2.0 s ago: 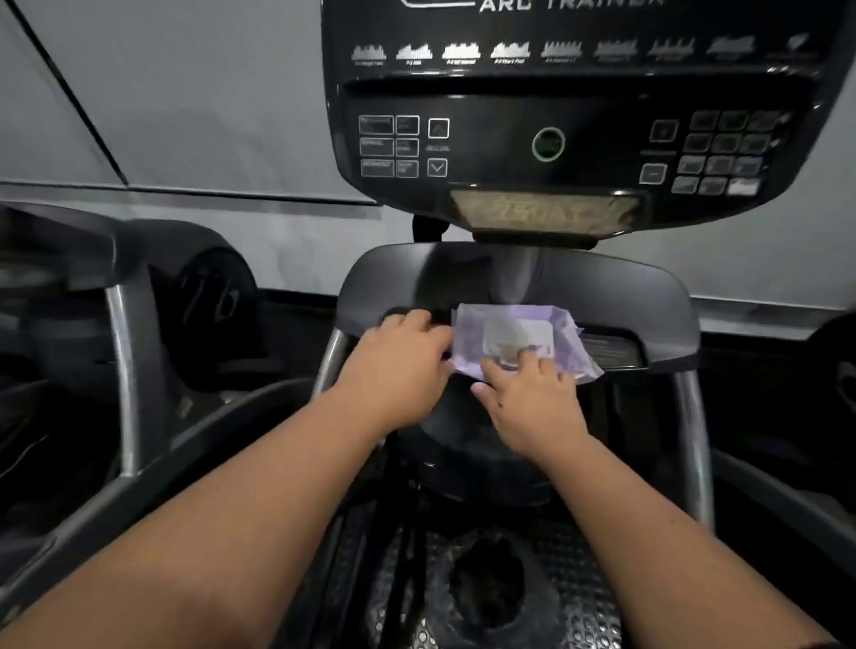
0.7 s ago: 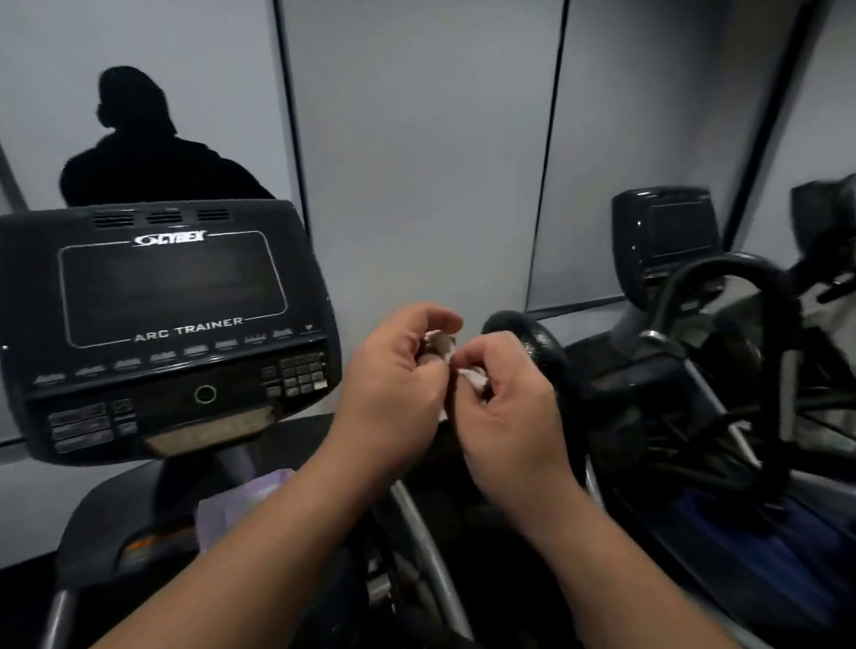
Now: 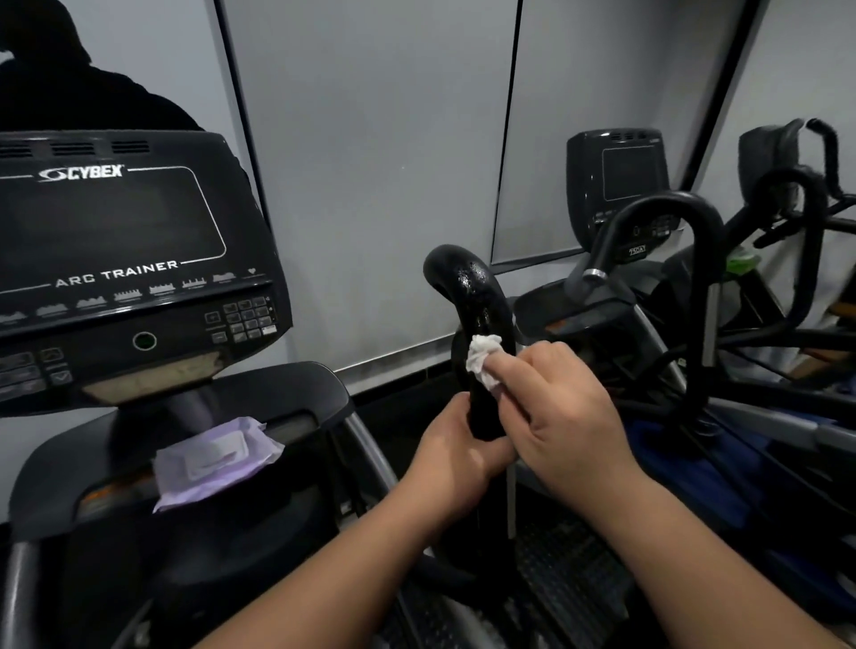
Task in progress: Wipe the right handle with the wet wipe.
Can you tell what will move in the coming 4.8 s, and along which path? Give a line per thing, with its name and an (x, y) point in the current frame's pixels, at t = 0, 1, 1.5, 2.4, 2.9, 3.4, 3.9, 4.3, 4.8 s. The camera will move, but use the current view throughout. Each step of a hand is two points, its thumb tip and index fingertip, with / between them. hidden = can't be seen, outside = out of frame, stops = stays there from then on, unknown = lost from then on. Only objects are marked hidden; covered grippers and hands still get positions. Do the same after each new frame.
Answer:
white wet wipe: (483, 357) (497, 397) (519, 440) (565, 458) (575, 431) (576, 471) (566, 411) (571, 427) (569, 416)
left hand: (530, 435)/(513, 418) (544, 461)/(529, 442) (560, 475)/(539, 445) (567, 509)/(548, 462) (571, 515)/(552, 472) (578, 503)/(560, 467) (560, 487)/(551, 452) (567, 492)/(551, 450) (567, 489)/(549, 453)
right hand: (508, 383)/(490, 359) (524, 403)/(514, 396) (540, 441)/(531, 436) (566, 458)/(579, 460) (579, 429)/(586, 432) (575, 474)/(585, 471) (564, 415)/(567, 415) (561, 419)/(569, 431) (570, 416)/(575, 417)

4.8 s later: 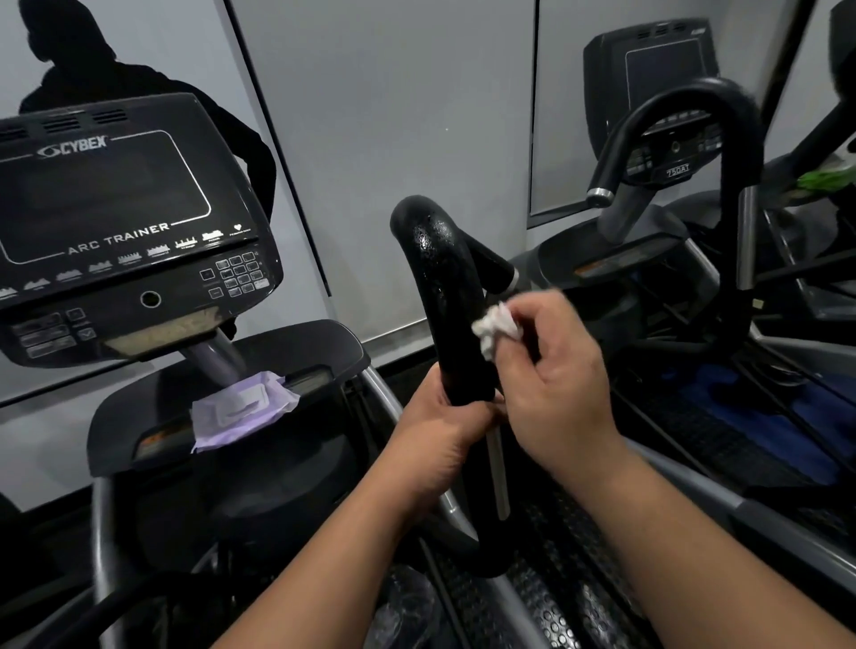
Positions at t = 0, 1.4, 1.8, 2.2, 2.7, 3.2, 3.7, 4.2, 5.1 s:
white wet wipe: (495, 328) (407, 335) (407, 342) (441, 361) (456, 359) (461, 307) (482, 349) (490, 298) (500, 317)
left hand: (507, 409)/(500, 376) (513, 402)/(503, 370) (507, 408)/(505, 376) (505, 409)/(501, 398) (511, 407)/(510, 387) (514, 409)/(511, 388) (512, 406)/(510, 390) (503, 411)/(497, 388) (507, 411)/(503, 380)
right hand: (501, 329)/(496, 326) (446, 308)/(446, 329) (436, 310)/(442, 334) (471, 347)/(468, 357) (489, 363)/(483, 370) (496, 308)/(492, 310) (495, 352)/(498, 357) (503, 301)/(496, 296) (498, 324)/(489, 317)

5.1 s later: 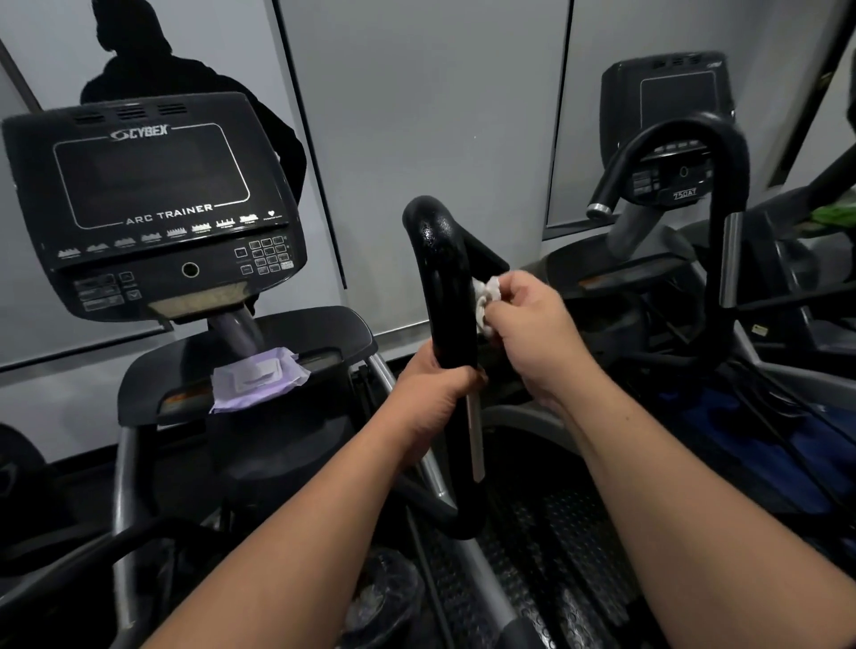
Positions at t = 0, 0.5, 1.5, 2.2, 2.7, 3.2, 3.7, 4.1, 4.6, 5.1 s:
white wet wipe: (486, 301) (485, 296) (433, 288) (414, 254) (400, 267) (409, 268) (429, 203) (449, 207) (464, 241) (472, 221)
right hand: (484, 308)/(476, 300) (483, 304)/(477, 298) (459, 291)/(449, 287) (446, 254)/(433, 244) (442, 255)/(435, 260) (442, 273)/(435, 266) (451, 211)/(454, 216) (452, 205)/(463, 221) (460, 240)/(470, 259) (470, 222)/(464, 230)

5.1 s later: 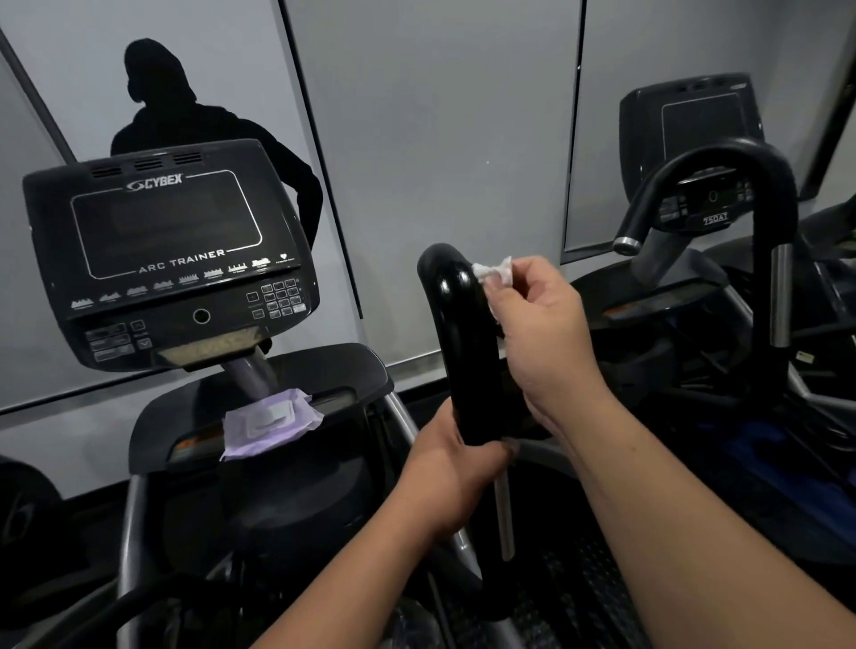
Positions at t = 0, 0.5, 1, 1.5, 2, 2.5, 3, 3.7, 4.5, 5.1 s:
white wet wipe: (495, 273) (502, 324) (493, 283) (500, 342) (506, 376) (493, 275) (432, 321) (434, 252) (420, 251) (405, 281)
right hand: (492, 274)/(486, 283) (477, 326)/(473, 329) (473, 294)/(469, 295) (477, 361)/(479, 356) (481, 372)/(491, 375) (489, 264)/(491, 280) (462, 312)/(446, 316) (444, 241)/(433, 246) (419, 238)/(423, 247) (415, 266)/(421, 272)

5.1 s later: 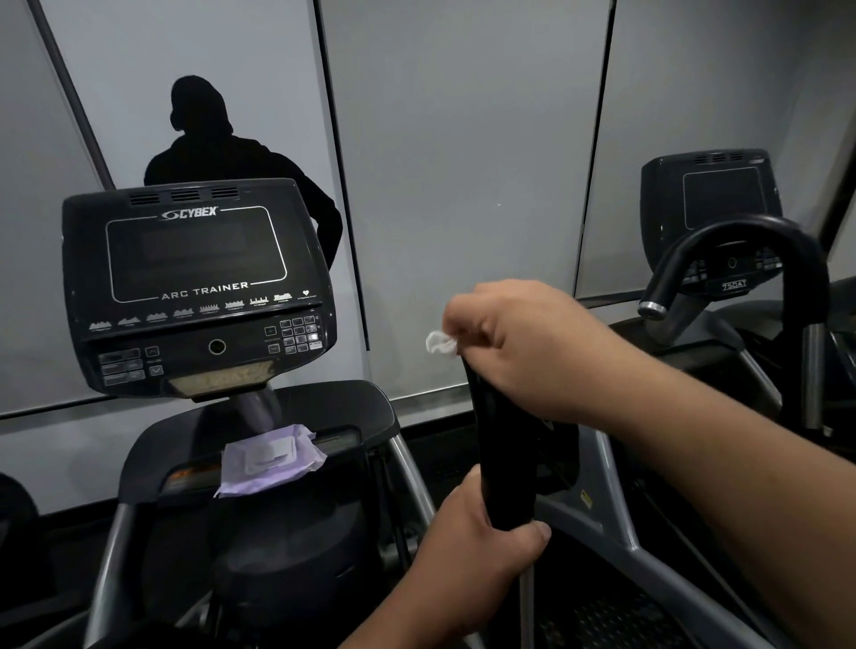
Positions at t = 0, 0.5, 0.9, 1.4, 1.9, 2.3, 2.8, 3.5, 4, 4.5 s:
white wet wipe: (441, 343) (459, 327) (471, 307) (495, 306) (494, 307) (508, 313) (511, 318) (497, 300) (486, 293) (450, 304)
left hand: (553, 527)/(537, 494) (553, 526)/(542, 502) (543, 526)/(527, 505) (549, 529)/(530, 497) (555, 405)/(505, 381) (548, 413)/(507, 378) (550, 418)/(507, 376) (549, 411)/(508, 382) stops
right hand: (453, 329)/(458, 334) (459, 313)/(477, 318) (467, 301)/(489, 317) (492, 302)/(515, 324) (491, 299)/(510, 320) (503, 317)/(516, 333) (501, 332)/(517, 331) (494, 299)/(505, 311) (480, 289)/(496, 300) (462, 294)/(457, 302)

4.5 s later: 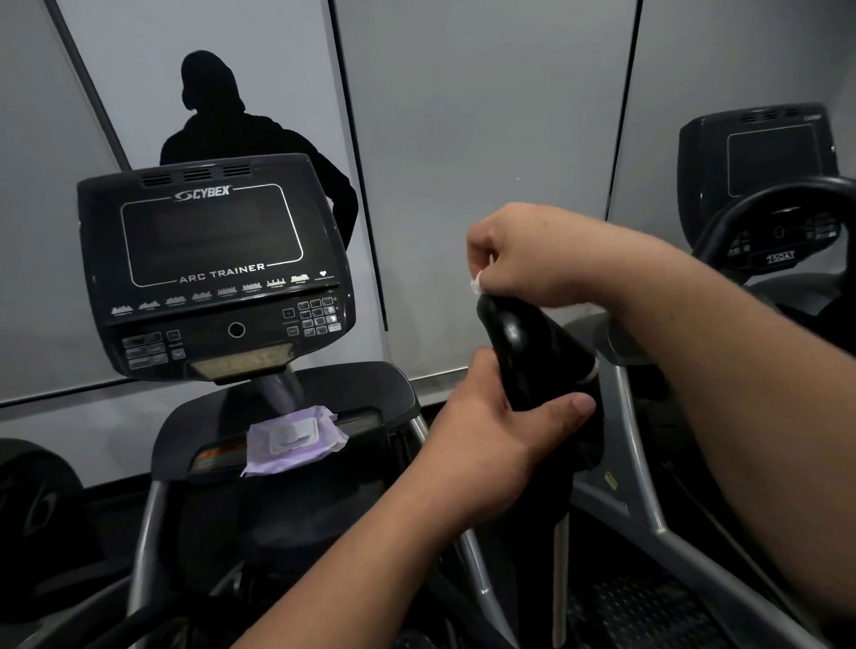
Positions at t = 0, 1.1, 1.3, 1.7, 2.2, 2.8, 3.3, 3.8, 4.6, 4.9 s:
white wet wipe: (476, 284) (477, 282) (476, 281) (497, 272) (528, 289) (538, 310) (543, 318) (550, 309) (546, 320) (534, 333)
left hand: (582, 402)/(544, 371) (587, 399)/(545, 363) (588, 398)/(542, 362) (592, 400)/(542, 358) (583, 399)/(543, 366) (552, 307)/(540, 287) (542, 307)/(535, 291) stops
right hand: (490, 272)/(484, 281) (472, 282)/(479, 286) (473, 287)/(480, 288) (493, 271)/(507, 277) (529, 306)/(536, 312) (536, 327)/(542, 328) (546, 332)/(553, 333) (555, 317)/(557, 319) (542, 338)/(542, 326) (528, 347)/(535, 337)

